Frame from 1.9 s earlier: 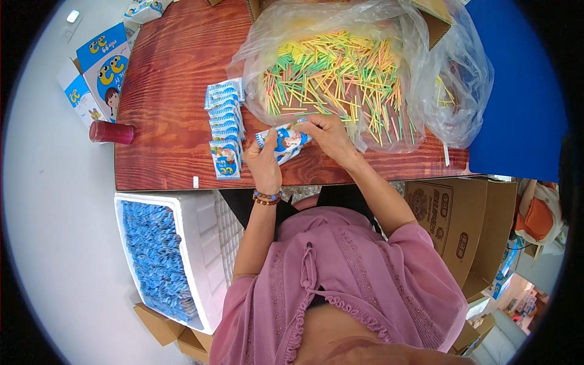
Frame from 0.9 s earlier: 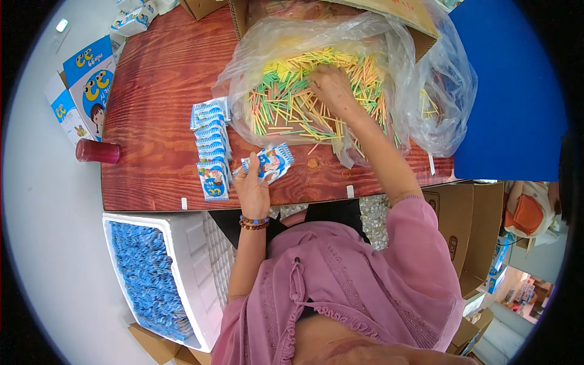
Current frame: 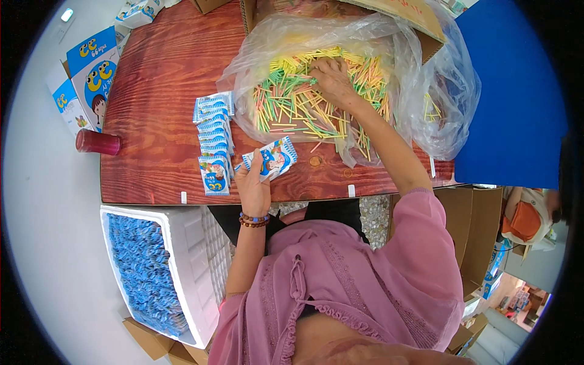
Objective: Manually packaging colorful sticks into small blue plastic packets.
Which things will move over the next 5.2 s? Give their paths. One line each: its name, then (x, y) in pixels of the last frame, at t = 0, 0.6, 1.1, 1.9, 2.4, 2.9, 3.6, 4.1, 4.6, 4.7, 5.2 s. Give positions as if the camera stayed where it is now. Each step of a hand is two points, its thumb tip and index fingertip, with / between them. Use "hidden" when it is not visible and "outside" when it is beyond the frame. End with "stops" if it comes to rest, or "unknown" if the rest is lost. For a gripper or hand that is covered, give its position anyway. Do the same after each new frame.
small blue cartoon packet: (272, 159) (271, 161) (275, 160) (287, 138) (280, 139) (263, 143) (237, 160) (214, 184) stops
small blue cartoon packet: hidden hidden hidden hidden hidden hidden (252, 176) (252, 176) (264, 171) (264, 171) (254, 160)
bunch of mostly green sticks: hidden (334, 73) (319, 100) (339, 104) (315, 124) hidden hidden hidden hidden hidden hidden
left hand: (255, 154)/(263, 153) (255, 157)/(261, 153) (259, 158)/(264, 152) (267, 139)/(275, 136) (263, 138)/(272, 133) (246, 142)/(261, 128) (215, 169)/(221, 157) (227, 191)/(215, 188) (251, 170)/(236, 160) (256, 161)/(243, 148) (256, 151)/(248, 147)
right hand: (318, 84)/(313, 76) (327, 79)/(321, 78) (317, 101)/(316, 95) (342, 96)/(338, 93) (320, 117)/(317, 111) (273, 149)/(268, 110) (243, 156)/(244, 148) (252, 158)/(251, 145) (271, 154)/(273, 148) (270, 151)/(271, 149) (278, 141)/(274, 135)

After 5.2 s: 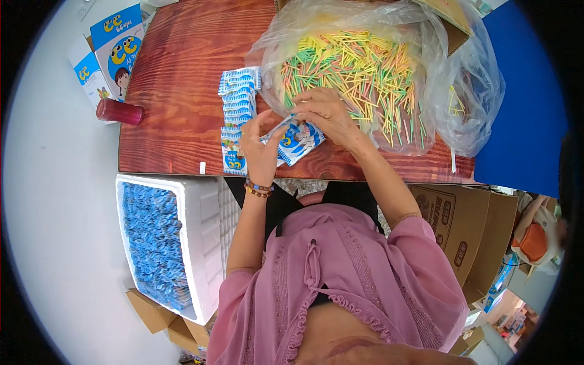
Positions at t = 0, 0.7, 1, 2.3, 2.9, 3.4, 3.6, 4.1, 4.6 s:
small blue cartoon packet: (278, 129) (298, 125) (297, 119) (305, 121) (279, 128) (269, 124) (272, 121) (273, 123) (273, 128)
small blue cartoon packet: hidden (309, 134) (306, 135) (324, 138) stops
left hand: (279, 126)/(272, 121) (286, 123)/(282, 122) (283, 119)/(279, 119) (271, 114)/(279, 121) (254, 127)/(265, 128) (247, 126)/(258, 134) (248, 125)/(261, 128) (246, 127)/(257, 126) (244, 130)/(255, 129)
right hand: (302, 117)/(298, 111) (310, 113)/(307, 111) (309, 115)/(306, 111) (301, 145)/(292, 131) (338, 72)/(338, 71) (371, 70)/(357, 59) (365, 67)/(349, 56) (360, 62)/(349, 53) (365, 65)/(351, 58)

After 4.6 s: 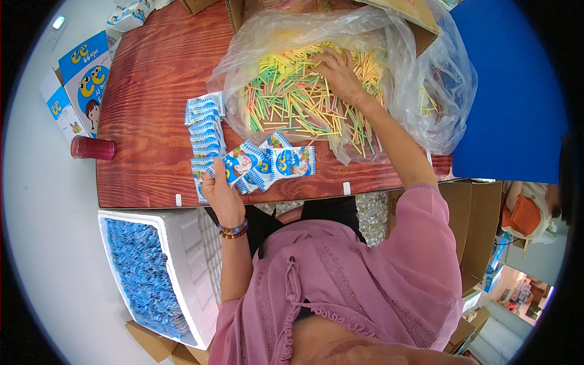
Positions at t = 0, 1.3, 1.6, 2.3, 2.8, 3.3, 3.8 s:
small blue cartoon packet: (238, 162) (231, 166) (237, 163) (236, 163) (244, 161) (260, 147) (264, 145)
bunch of green and yellow sticks: hidden (335, 71) (319, 98) (316, 77) (316, 103) (326, 100) (300, 120)
left hand: (213, 161)/(224, 159) (211, 164)/(218, 158) (215, 164)/(220, 158) (213, 163)/(219, 159) (221, 162)/(226, 157) (240, 144)/(252, 141) (245, 141)/(256, 134)
right hand: (331, 76)/(316, 70) (329, 78)/(323, 73) (321, 99)/(317, 95) (323, 87)/(313, 77) (311, 106)/(309, 101) (329, 87)/(314, 88) (304, 110)/(291, 105)

